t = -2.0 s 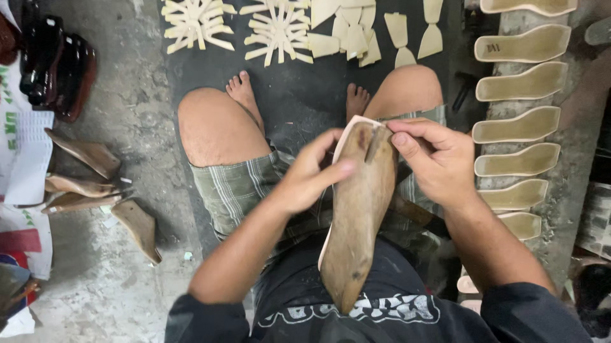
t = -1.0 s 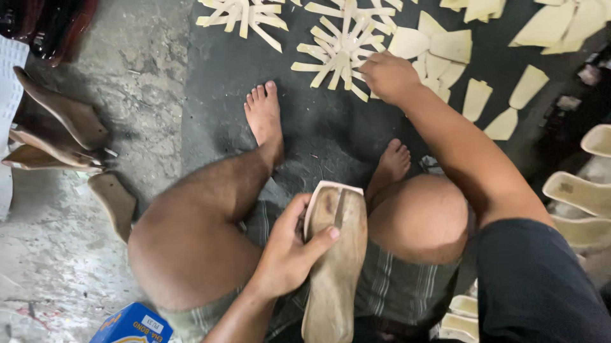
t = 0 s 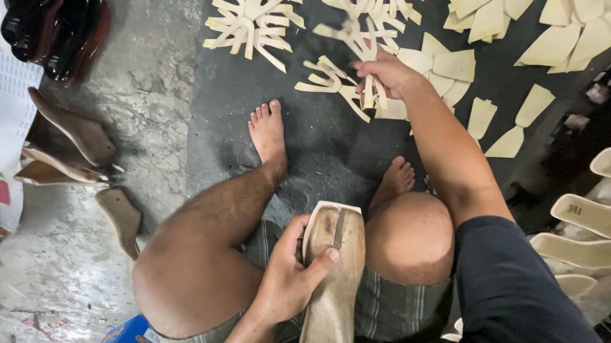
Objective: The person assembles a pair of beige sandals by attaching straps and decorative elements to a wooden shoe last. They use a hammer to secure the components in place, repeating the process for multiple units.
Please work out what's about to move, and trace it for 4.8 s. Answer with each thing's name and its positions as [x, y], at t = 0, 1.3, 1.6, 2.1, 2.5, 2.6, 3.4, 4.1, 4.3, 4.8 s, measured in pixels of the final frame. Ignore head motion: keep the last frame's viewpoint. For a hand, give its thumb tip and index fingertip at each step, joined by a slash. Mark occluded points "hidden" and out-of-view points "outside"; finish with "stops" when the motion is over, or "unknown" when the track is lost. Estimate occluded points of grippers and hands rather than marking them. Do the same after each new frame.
wooden shoe last: [332, 281] outside outside outside outside outside outside outside outside outside
pink insole with tan underside: [325, 272] outside outside outside outside outside outside outside outside outside
pink strap upper with rhinestone buckle: [363, 48] outside outside outside outside outside outside outside outside outside
pink strap upper with rhinestone buckle: [365, 52] [344, 272] stops
pink strap upper with cream backing: [368, 57] [347, 262] stops
left hand: [335, 251]/[328, 222] outside/[388, 299] outside outside outside outside outside outside outside outside
right hand: [356, 72]/[355, 35] outside outside outside outside outside outside outside outside outside

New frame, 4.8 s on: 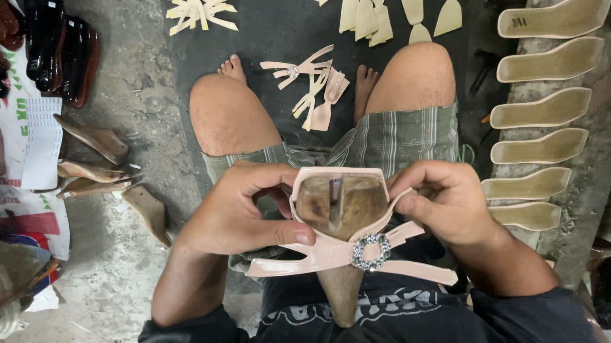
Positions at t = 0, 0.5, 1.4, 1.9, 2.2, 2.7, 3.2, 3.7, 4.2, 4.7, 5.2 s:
wooden shoe last: [341, 238] [340, 225] [318, 206] [311, 208] [333, 210] [388, 220] [400, 229] [347, 194] [323, 199] [361, 205] [384, 227]
pink insole with tan underside: [341, 224] [339, 206] [320, 192] [332, 198] [353, 192] [372, 189] [395, 202] [343, 179] [334, 189] [348, 190] [373, 198]
pink strap upper with rhinestone buckle: [348, 252] [350, 221] [314, 184] [306, 203] [330, 219] [412, 193] [432, 214] [356, 173] [322, 190] [373, 191] [401, 201]
left hand: [309, 239]/[319, 193] [313, 205]/[317, 177] [298, 231]/[300, 180] [282, 219]/[329, 203] [306, 239]/[328, 194] [350, 211]/[351, 208] [377, 223]/[382, 208] [329, 191]/[336, 163] [287, 175]/[333, 172] [311, 177]/[343, 181] [365, 191]/[369, 175]
right hand: [404, 204]/[398, 199] [389, 181]/[379, 174] [433, 207]/[410, 209] [363, 219]/[361, 214] [349, 220]/[334, 188] [425, 116]/[417, 126] [493, 130]/[450, 128] [404, 132]/[406, 102] [364, 189]/[366, 178] [450, 137]/[394, 106] [475, 122]/[418, 131]

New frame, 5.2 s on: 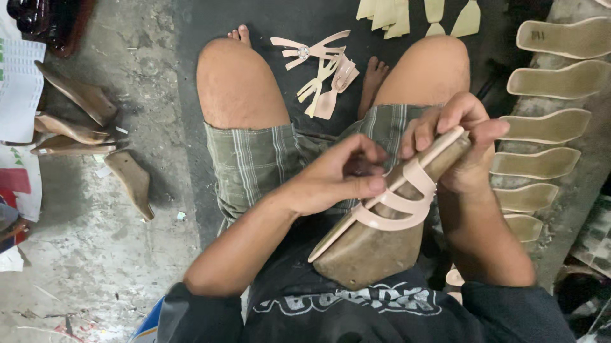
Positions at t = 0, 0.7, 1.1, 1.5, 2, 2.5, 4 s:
pink insole with tan underside: [384, 193] [356, 92] [359, 101] [355, 99] [357, 103] [357, 106] [350, 101]
pink strap upper with rhinestone buckle: [412, 200] [387, 107] [395, 96] [389, 97] [389, 96] [389, 97] [380, 95]
hammer with wooden handle: hidden [439, 199] [433, 184] [416, 203] [401, 144] [532, 172] [449, 253]
left hand: [378, 186]/[380, 170] [314, 103]/[298, 43] [311, 103]/[285, 85] [307, 96]/[282, 79] [304, 104]/[280, 86] [303, 103]/[280, 84] [289, 86]/[271, 71]
right hand: [504, 129]/[440, 132] [432, 230]/[440, 204] [440, 197]/[417, 182] [399, 181]/[384, 188] [414, 170]/[397, 175] [519, 185]/[480, 169] [414, 203]/[403, 203]

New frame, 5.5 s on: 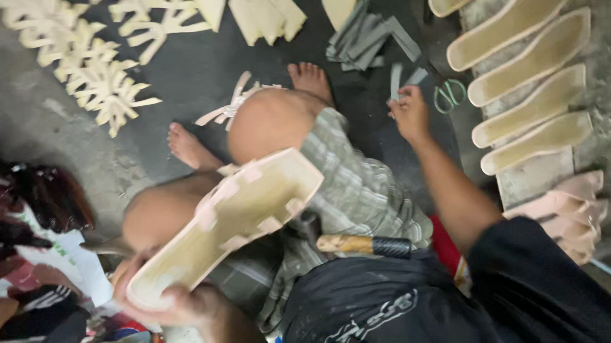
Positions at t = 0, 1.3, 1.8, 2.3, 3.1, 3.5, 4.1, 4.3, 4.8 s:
wooden shoe last: hidden hidden [232, 255] [294, 261] [322, 274] [322, 274] [322, 274] [322, 274] [295, 227]
pink insole with tan underside: [227, 227] [221, 238] [201, 300] [91, 254] [553, 134] [549, 174] [542, 167] stops
pink strap upper with rhinestone buckle: [243, 202] [229, 230] [199, 300] [59, 256] [571, 127] [568, 172] [555, 166] stops
flat grey strip: [395, 83] [234, 217] hidden hidden hidden hidden hidden hidden hidden
pink insole with tan underside: [537, 143] [537, 143] [537, 143] [537, 143] [537, 143] [537, 143] [550, 97] [334, 138] [106, 314]
left hand: [171, 298]/[146, 266] [210, 236]/[147, 248] [257, 315]/[203, 215] [23, 272]/[74, 184] [252, 212]/[217, 178] [246, 204]/[220, 178] [265, 218]/[244, 184] [265, 266]/[259, 167] outside/[152, 251]
right hand: [386, 94]/[396, 82] [316, 229]/[290, 177] [317, 279]/[321, 223] [351, 281]/[307, 251] [497, 143]/[537, 131] [507, 164]/[551, 170] [493, 143]/[512, 122] [392, 232]/[377, 192] [340, 258]/[323, 221]

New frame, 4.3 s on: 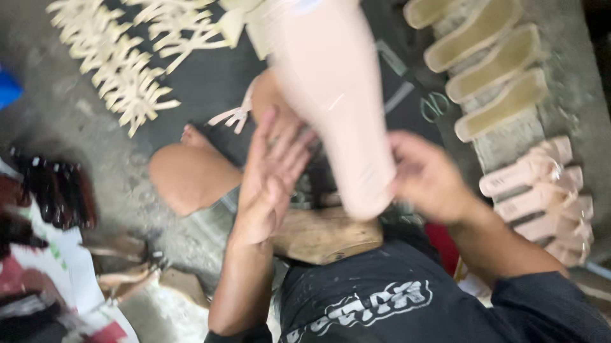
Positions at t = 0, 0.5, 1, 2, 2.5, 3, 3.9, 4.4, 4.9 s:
wooden shoe last: [325, 238] [298, 194] [272, 191] [286, 222] [274, 211] [260, 193] [312, 214] [307, 219] [307, 224]
pink strap upper with rhinestone buckle: [237, 114] [237, 114] [237, 114] [237, 114] [237, 114] [237, 114] [201, 44] [342, 128] [311, 183]
pink strap upper with cream backing: [252, 125] [252, 125] [252, 125] [252, 125] [252, 125] [252, 125] [244, 141] [235, 148] [235, 148]
pink insole with tan underside: [334, 100] [116, 247] [243, 198] [261, 216] [254, 198] [237, 174] [287, 215] [282, 220] [281, 227]
left hand: [273, 181]/[269, 118] [103, 304]/[163, 208] [219, 194]/[279, 152] [259, 217]/[248, 175] [242, 198]/[227, 174] [236, 175]/[223, 154] [289, 176]/[239, 138] [283, 188]/[256, 144] [277, 196]/[260, 158]
right hand: [387, 187]/[373, 154] [340, 212]/[324, 177] [309, 207]/[283, 183] [368, 208]/[346, 186] [400, 78]/[398, 85] [226, 95]/[212, 85] [204, 68]/[200, 69] [308, 154]/[308, 125] [301, 222]/[297, 178]

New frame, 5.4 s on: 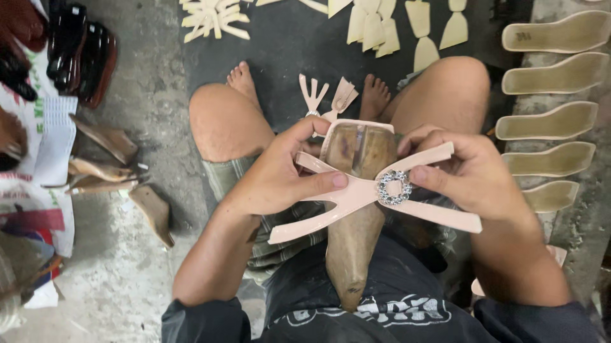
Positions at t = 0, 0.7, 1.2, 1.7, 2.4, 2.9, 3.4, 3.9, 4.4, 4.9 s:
wooden shoe last: [355, 214] [353, 216] [370, 210] [364, 215] [339, 231] [343, 229] [352, 208] [322, 202] [336, 218] [386, 220]
pink strap upper with rhinestone buckle: [375, 190] [363, 203] [378, 197] [368, 203] [349, 239] [353, 230] [356, 190] [316, 178] [327, 227] [406, 193]
pink insole with tan underside: [351, 200] [347, 203] [355, 194] [354, 197] [339, 217] [343, 213] [347, 194] [330, 191] [352, 205] [363, 197]
left hand: [346, 182]/[344, 143] [334, 195]/[333, 152] [320, 155]/[328, 155] [316, 169]/[320, 159] [332, 236]/[350, 184] [344, 226]/[355, 179] [321, 198]/[338, 177] [296, 197]/[325, 180] [304, 230]/[343, 212] [345, 208]/[354, 194]
right hand: [414, 174]/[415, 171] [404, 178]/[407, 177] [424, 166]/[427, 165] [414, 171]/[420, 172] [414, 209]/[411, 205] [392, 187]/[389, 178] [418, 156]/[399, 155] [385, 209]/[383, 201] [351, 223]/[333, 189] [406, 117]/[399, 129]

